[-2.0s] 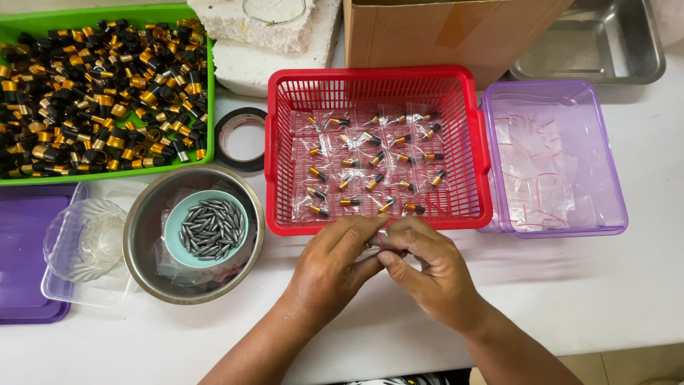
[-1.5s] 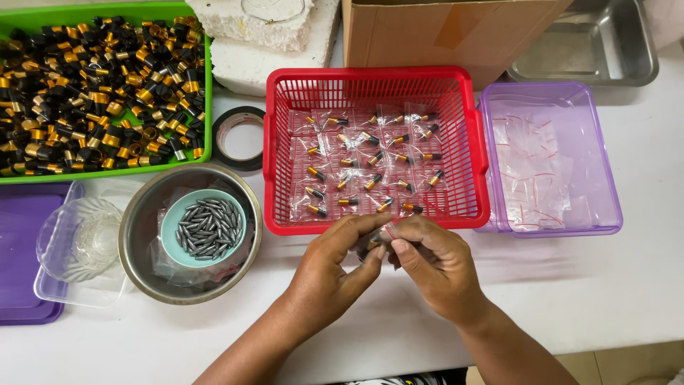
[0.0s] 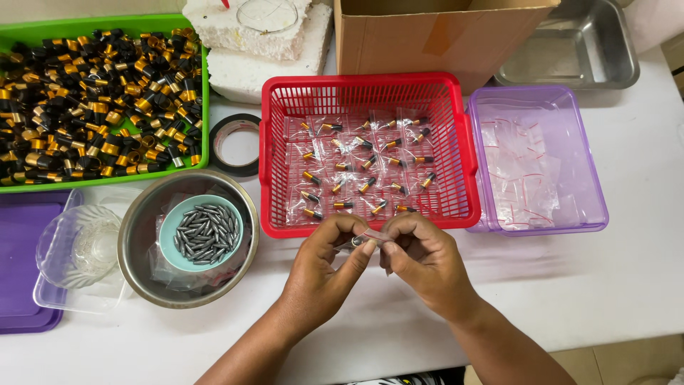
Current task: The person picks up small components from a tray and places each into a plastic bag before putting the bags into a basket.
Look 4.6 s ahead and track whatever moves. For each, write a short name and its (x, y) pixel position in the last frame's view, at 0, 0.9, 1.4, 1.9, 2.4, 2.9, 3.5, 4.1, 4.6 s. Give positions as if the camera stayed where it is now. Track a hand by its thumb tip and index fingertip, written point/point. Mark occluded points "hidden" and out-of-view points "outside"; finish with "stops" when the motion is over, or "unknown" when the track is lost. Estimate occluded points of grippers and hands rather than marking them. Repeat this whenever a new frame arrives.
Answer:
small zip bag containing a black-and-gold component: (366, 240) (357, 250) (359, 252) (359, 255) (360, 255) (360, 255) (361, 264) (373, 270) (376, 264)
left hand: (372, 245)/(367, 236) (377, 252)/(370, 249) (375, 252)/(370, 249) (379, 252)/(370, 255) (376, 256)/(373, 254) (378, 257)/(376, 253) (378, 266)/(373, 263) (368, 262)/(359, 264) (367, 256)/(360, 256)
right hand: (385, 245)/(386, 247) (379, 254)/(379, 258) (381, 254)/(373, 256) (382, 256)/(380, 260) (379, 260)/(379, 267) (381, 266)/(375, 267) (381, 271)/(374, 279) (385, 271)/(391, 283) (392, 266)/(389, 267)

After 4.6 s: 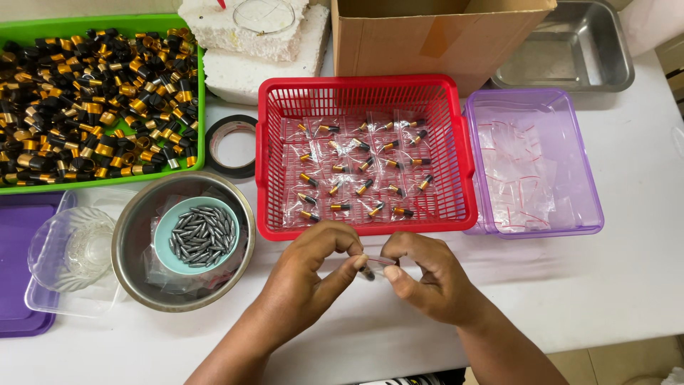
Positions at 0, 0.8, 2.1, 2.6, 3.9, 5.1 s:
small zip bag containing a black-and-gold component: (372, 266) (365, 246) hidden hidden (419, 209) (419, 209)
left hand: (363, 259)/(356, 259) (350, 240)/(347, 242) (320, 226)/(318, 229) (323, 227)/(320, 231) (323, 228)/(319, 232) (360, 247)/(349, 246)
right hand: (388, 268)/(385, 270) (386, 257)/(381, 250) (446, 186)/(423, 206) (424, 207)/(422, 202) (445, 166)/(437, 174) (436, 241)/(429, 223)

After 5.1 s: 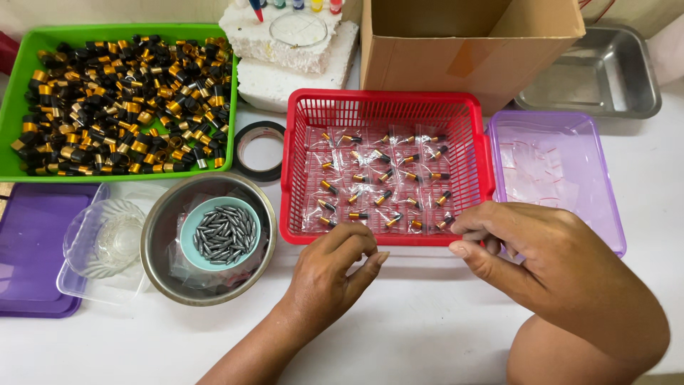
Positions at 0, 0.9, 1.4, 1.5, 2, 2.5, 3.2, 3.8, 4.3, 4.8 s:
left hand: (382, 254)/(371, 252) (375, 248)/(374, 243) (307, 233)/(309, 226) (268, 219)/(269, 210) (137, 125)/(136, 135) (139, 125)/(123, 126) (146, 136)/(125, 132) (131, 134)/(133, 137) (163, 131)/(143, 134) (161, 122)/(132, 123)
right hand: (461, 253)/(454, 234) (424, 264)/(424, 253) (412, 277)/(417, 269) (374, 312)/(392, 306) (341, 329)/(361, 328) (340, 327)/(357, 327) stops

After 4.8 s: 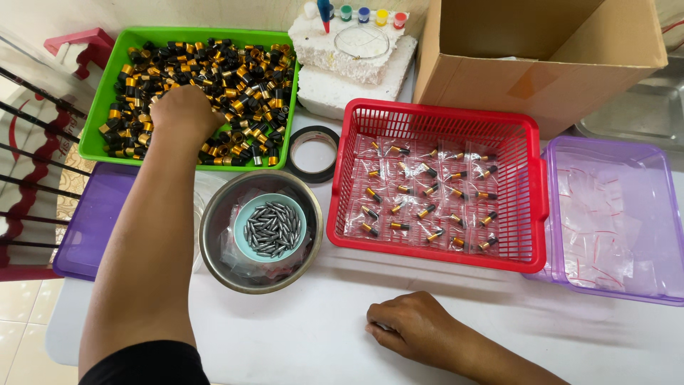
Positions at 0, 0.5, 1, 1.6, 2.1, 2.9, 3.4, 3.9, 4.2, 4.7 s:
black-and-gold component: hidden hidden (272, 206) (271, 206) (276, 217) (284, 219) stops
left hand: (225, 118)/(200, 118) (241, 173)/(233, 166) (274, 210)/(265, 195) (272, 210)/(262, 200) (291, 213)/(280, 198) (404, 256)/(404, 247) (397, 255)/(397, 246) (400, 255)/(400, 244) (400, 256)/(399, 249) (398, 260)/(400, 248)
right hand: (371, 328)/(385, 330) (371, 325)/(382, 329) (371, 325)/(382, 330) (371, 325)/(381, 328) (374, 325)/(378, 327) (379, 334)/(393, 331) (555, 348)/(542, 341) (638, 220)/(635, 206) (611, 200)/(616, 207) (588, 207)/(586, 190)

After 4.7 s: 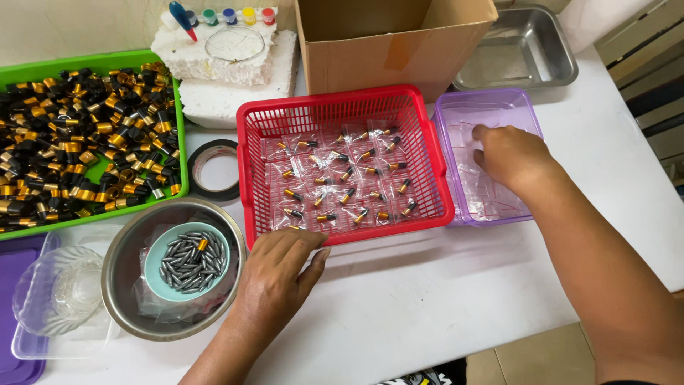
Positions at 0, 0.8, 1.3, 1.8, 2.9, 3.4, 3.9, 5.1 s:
small clear zip bag: (477, 139) (494, 133) (358, 221) (351, 228) (355, 233) (353, 232) (348, 225) (351, 231)
left hand: (324, 252)/(322, 241) (326, 250)/(321, 240) (350, 221)/(350, 218) (341, 227)/(344, 226) (352, 240)/(350, 226) (353, 240)/(346, 217) (333, 230)/(329, 213) (354, 245)/(344, 217)
right hand: (481, 154)/(477, 140) (516, 136)/(510, 108) (370, 220)/(353, 177) (362, 223)/(357, 227) (420, 239)/(393, 215) (362, 244)/(373, 216) (366, 235)/(363, 219) (356, 248)/(354, 215)

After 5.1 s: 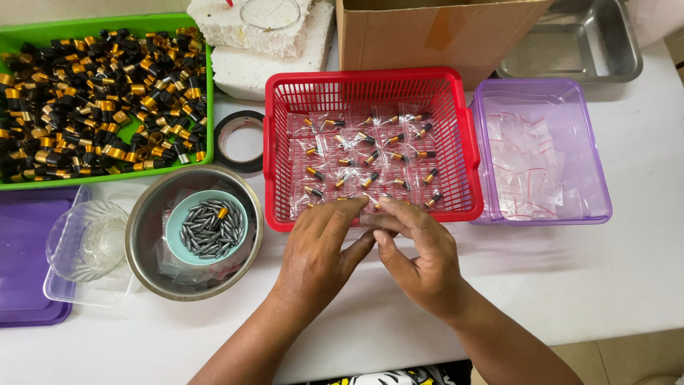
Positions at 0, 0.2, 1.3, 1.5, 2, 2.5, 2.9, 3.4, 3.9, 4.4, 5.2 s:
black-and-gold component: (221, 216) (221, 216) hidden hidden (349, 150) (368, 186) (346, 209) (336, 218) (331, 229) (328, 212) (324, 208)
small clear zip bag: (372, 216) (358, 216) (193, 229) (204, 226) (258, 219) (339, 210) (334, 215) (330, 222) (331, 223) (328, 208) (328, 207)
left hand: (374, 231)/(366, 201) (370, 223)/(359, 197) (222, 235)/(200, 196) (235, 233)/(208, 194) (290, 220)/(260, 187) (349, 219)/(336, 189) (348, 225)/(334, 195) (348, 225)/(338, 200) (353, 230)/(336, 192) (339, 219)/(325, 184) (335, 215)/(324, 191)
right hand: (376, 234)/(378, 199) (399, 231)/(403, 196) (196, 221)/(199, 220) (190, 223)/(193, 214) (336, 161)/(327, 126) (366, 190)/(367, 166) (353, 212)/(353, 195) (343, 217)/(339, 214) (340, 221)/(334, 227) (346, 214)/(346, 218) (348, 210)/(341, 209)

